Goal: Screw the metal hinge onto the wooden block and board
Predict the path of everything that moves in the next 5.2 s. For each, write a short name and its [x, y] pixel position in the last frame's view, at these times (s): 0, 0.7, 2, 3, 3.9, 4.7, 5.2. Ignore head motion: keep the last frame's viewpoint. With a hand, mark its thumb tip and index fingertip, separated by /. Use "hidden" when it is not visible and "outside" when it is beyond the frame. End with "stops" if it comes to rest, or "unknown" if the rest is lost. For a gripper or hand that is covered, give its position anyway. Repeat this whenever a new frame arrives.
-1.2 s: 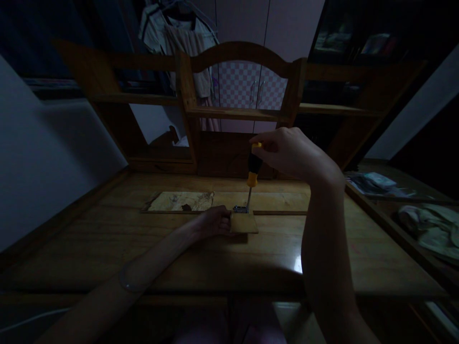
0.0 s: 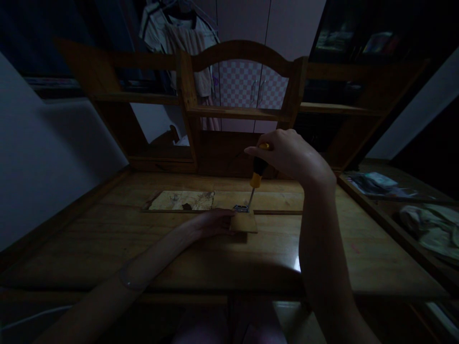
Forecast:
yellow and black screwdriver: [256, 179] [249, 177] [249, 177] [248, 178] [250, 179] [248, 181] [246, 180]
right hand: [249, 151]/[258, 157] [245, 151]/[246, 152] [242, 160]/[241, 152] [245, 161]/[241, 155] [243, 160]/[247, 154] [239, 160]/[246, 158] [240, 165]/[240, 156]

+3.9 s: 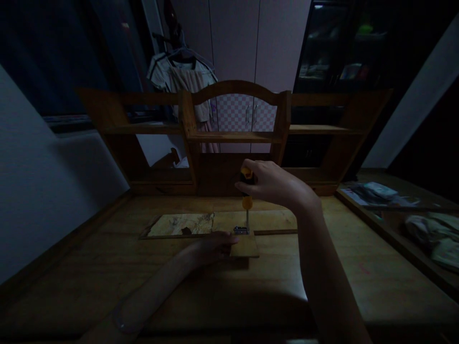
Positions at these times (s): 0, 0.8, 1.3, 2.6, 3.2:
right hand: [240, 184]/[244, 177] [237, 184]/[242, 181] [237, 188]/[237, 179] [234, 187]/[237, 180] [234, 185]/[232, 177]

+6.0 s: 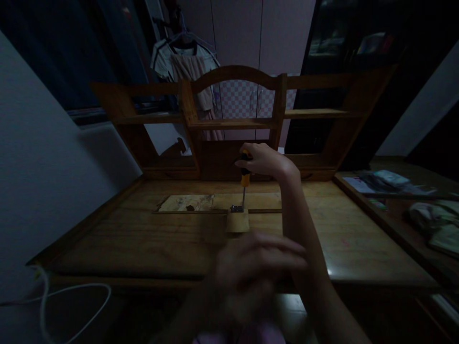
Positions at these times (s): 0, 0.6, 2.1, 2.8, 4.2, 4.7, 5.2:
left hand: [272, 280]/[292, 272] [232, 196]/[233, 199] [233, 218]/[248, 201] stops

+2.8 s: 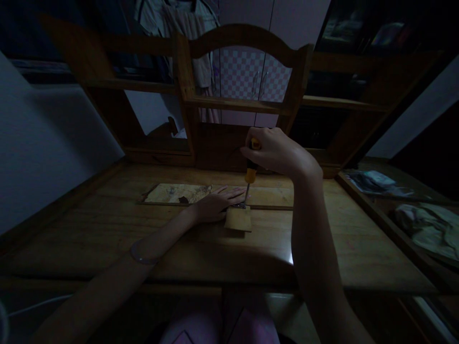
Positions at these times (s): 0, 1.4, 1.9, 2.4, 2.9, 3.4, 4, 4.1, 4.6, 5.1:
left hand: [229, 211]/[251, 197] [231, 212]/[251, 197] [232, 212]/[250, 197] [229, 211]/[250, 198] [229, 210]/[248, 195] [229, 210]/[246, 191] [228, 209]/[245, 190] [228, 209]/[244, 190] [228, 210]/[244, 190] [229, 207]/[238, 197]
right hand: [244, 149]/[248, 149] [246, 153]/[246, 146] [246, 154]/[247, 146] [250, 155]/[254, 147] [245, 154]/[245, 146] [243, 151]/[247, 149] [238, 152]/[241, 151] [236, 154]/[241, 151] [241, 148]/[252, 152] [249, 151]/[248, 151]

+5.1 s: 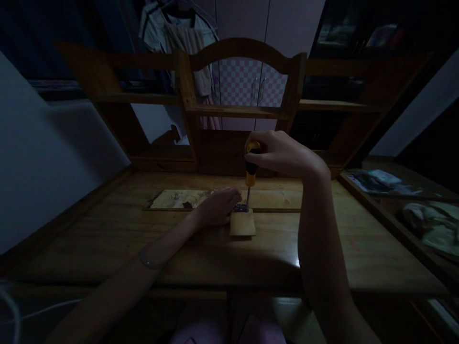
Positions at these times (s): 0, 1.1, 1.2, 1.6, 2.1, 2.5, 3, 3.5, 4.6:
left hand: [232, 211]/[241, 201] [231, 216]/[228, 215] stops
right hand: [249, 156]/[248, 156] [243, 151]/[254, 157] [246, 153]/[253, 156] [248, 153]/[251, 154] [240, 151]/[252, 159] [248, 153]/[247, 155] [248, 154]/[248, 155] [244, 156]/[247, 153] [242, 153]/[245, 152]

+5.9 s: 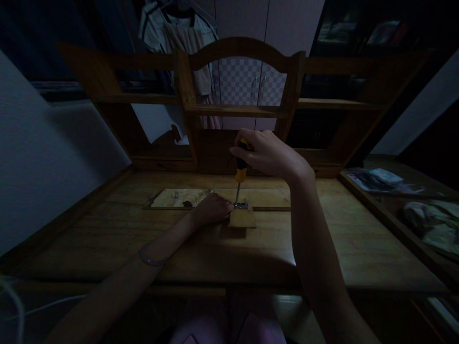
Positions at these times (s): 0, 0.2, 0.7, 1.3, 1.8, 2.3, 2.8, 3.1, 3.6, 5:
yellow and black screwdriver: [241, 173] [240, 174] [239, 174] [238, 175] [237, 174] [238, 175] [242, 163] [241, 169] stops

